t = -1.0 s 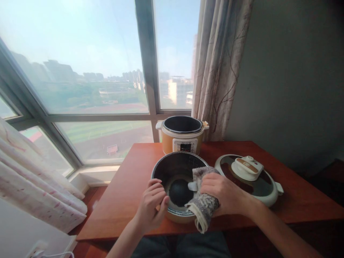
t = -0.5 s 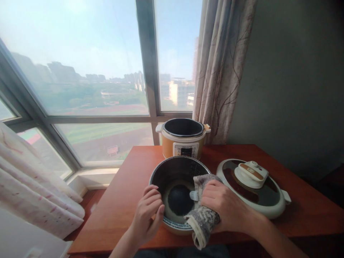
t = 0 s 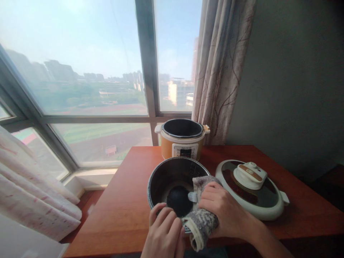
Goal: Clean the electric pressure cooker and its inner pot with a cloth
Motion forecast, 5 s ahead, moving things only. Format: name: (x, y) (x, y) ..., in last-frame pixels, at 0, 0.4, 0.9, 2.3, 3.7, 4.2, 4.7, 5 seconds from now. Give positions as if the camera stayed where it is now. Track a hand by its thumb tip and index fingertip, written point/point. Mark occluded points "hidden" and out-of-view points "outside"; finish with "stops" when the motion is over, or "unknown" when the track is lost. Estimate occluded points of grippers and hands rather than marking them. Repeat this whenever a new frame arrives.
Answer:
dark metal inner pot: (180, 196) (182, 195) (184, 197) (183, 198) (180, 202) (187, 196) (186, 197) (181, 201)
gray patterned cloth: (202, 214) (199, 217) (195, 225) (207, 212) (201, 221) (195, 218) (195, 224) (200, 222)
left hand: (177, 227)/(182, 236) (174, 220)/(174, 232) (168, 217)/(166, 229) (165, 214)/(161, 226) (154, 202)/(150, 219) (173, 229)/(181, 222) (161, 204)/(161, 219) (155, 191)/(148, 206)
right hand: (200, 231)/(204, 216) (194, 234)/(198, 218) (189, 248)/(195, 229) (208, 233)/(207, 213) (203, 247)/(204, 225) (183, 233)/(193, 223) (189, 251)/(198, 228) (202, 248)/(204, 225)

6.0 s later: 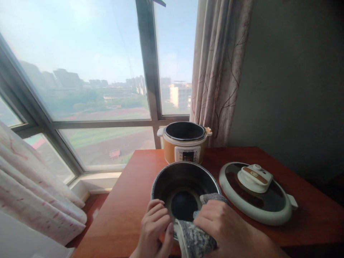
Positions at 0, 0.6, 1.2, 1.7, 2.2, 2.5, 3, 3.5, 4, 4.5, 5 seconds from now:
gray patterned cloth: (199, 229) (207, 223) (198, 228) (208, 225) (201, 229) (199, 230) (203, 232) (194, 229) (194, 233) (204, 221) (197, 225)
left hand: (171, 225)/(168, 239) (164, 210)/(164, 219) (173, 226)/(177, 237) (159, 200)/(156, 214) (181, 239)/(176, 241) (179, 237)/(179, 245) (154, 211)/(153, 223) (166, 223)/(166, 230) (168, 216)/(162, 232) (159, 194)/(150, 209) (173, 221)/(178, 231)
right hand: outside/(203, 235) (206, 241)/(209, 226) (183, 247)/(195, 236) (210, 248)/(210, 227) (196, 247)/(202, 233) (187, 239)/(194, 237) outside/(206, 237) (187, 245)/(196, 234) outside/(198, 237) (207, 240)/(204, 222) (186, 242)/(197, 230)

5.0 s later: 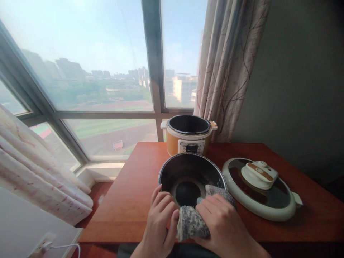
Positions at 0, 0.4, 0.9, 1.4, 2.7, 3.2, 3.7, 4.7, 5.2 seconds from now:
dark metal inner pot: (192, 191) (190, 192) (183, 194) (182, 194) (183, 194) (183, 195) (185, 195) (188, 196) (189, 197)
gray patterned cloth: (199, 216) (203, 222) (206, 214) (213, 218) (183, 181) (205, 188) (207, 190) (202, 186) (213, 200)
left hand: (176, 211)/(181, 221) (165, 193)/(165, 214) (161, 198)/(159, 214) (199, 220)/(208, 202) (190, 175)/(191, 168) (211, 212)/(215, 196) (205, 212)/(216, 205) (212, 178)/(213, 175) (200, 224)/(217, 216)
right hand: (187, 231)/(199, 221) (199, 243)/(206, 220) (227, 213)/(227, 183) (232, 207)/(219, 206) (216, 179)/(215, 173) (216, 181)/(211, 175) (217, 181)/(216, 172) (217, 174)/(217, 168) (219, 173)/(219, 165)

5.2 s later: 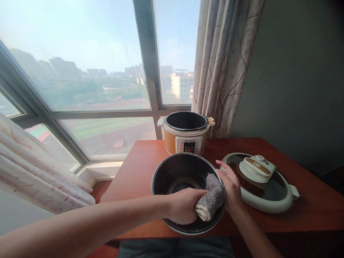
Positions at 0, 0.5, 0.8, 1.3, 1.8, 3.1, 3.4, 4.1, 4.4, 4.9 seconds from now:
dark metal inner pot: (188, 194) (188, 202) (188, 203) (183, 185) (184, 185) (192, 198) (195, 205) (195, 205) (189, 195) (181, 186)
gray patterned cloth: (211, 196) (205, 217) (201, 200) (204, 175) (182, 199) (215, 199) (196, 227) (201, 227) (203, 210) (190, 185)
left hand: (197, 220)/(214, 213) (199, 233)/(205, 227) (212, 195)/(216, 192) (205, 193)/(211, 178) (170, 209)/(176, 208) (207, 215)/(220, 198) (183, 227)/(197, 233) (185, 230)/(193, 231) (190, 215)/(195, 213) (199, 184)/(201, 180)
right hand: (216, 169)/(217, 162) (213, 168)/(213, 166) (213, 169)/(212, 167) (211, 167)/(208, 165) (204, 158)/(203, 155) (216, 167)/(215, 160) (213, 165)/(212, 158) (228, 201)/(227, 185) (220, 184)/(217, 178) (212, 176)/(209, 173)

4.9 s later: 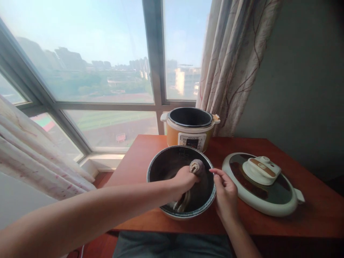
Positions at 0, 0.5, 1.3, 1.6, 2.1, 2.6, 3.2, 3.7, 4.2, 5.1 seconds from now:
dark metal inner pot: (182, 183) (180, 182) (191, 184) (191, 186) (187, 182) (189, 182) (190, 183) (193, 185) (192, 190) (193, 185)
gray patterned cloth: (191, 182) (203, 177) (209, 193) (201, 183) (207, 176) (190, 200) (198, 199) (204, 198) (204, 182) (192, 203)
left hand: (200, 181)/(202, 178) (200, 191)/(208, 185) (201, 209)/(205, 206) (208, 171)/(211, 172) (203, 190)/(212, 179) (177, 197)/(186, 203) (182, 201)/(197, 206) (191, 210)/(201, 206) (212, 188)/(216, 175) (176, 203)/(189, 207)
right hand: (214, 174)/(210, 171) (214, 174)/(211, 174) (220, 170)/(218, 164) (222, 178)/(221, 168) (218, 172)/(216, 165) (217, 166)/(216, 160) (216, 188)/(222, 173) (223, 175)/(221, 166) (225, 174)/(223, 166) (224, 164)/(222, 160)

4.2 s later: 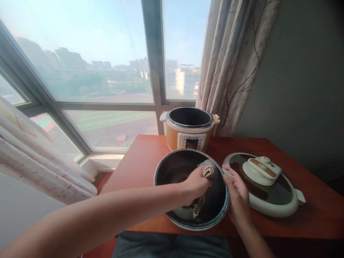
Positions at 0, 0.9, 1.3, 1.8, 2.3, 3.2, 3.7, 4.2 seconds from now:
dark metal inner pot: (191, 190) (193, 185) (193, 188) (193, 184) (199, 188) (194, 186) (196, 184) (195, 183)
gray patterned cloth: (204, 182) (192, 204) (213, 196) (214, 178) (196, 207) (207, 183) (205, 200) (185, 172)
left hand: (212, 188)/(216, 176) (176, 203)/(188, 208) (203, 204)/(209, 203) (213, 194)/(220, 181) (182, 207)/(190, 216) (217, 182)/(217, 171) (188, 201)/(204, 209) (180, 177)/(177, 182)
right hand: (225, 174)/(223, 166) (224, 164)/(222, 160) (227, 194)/(229, 182) (227, 180)/(226, 170) (225, 163)/(225, 156) (229, 184)/(228, 172) (227, 174)/(225, 165) (225, 174)/(223, 164)

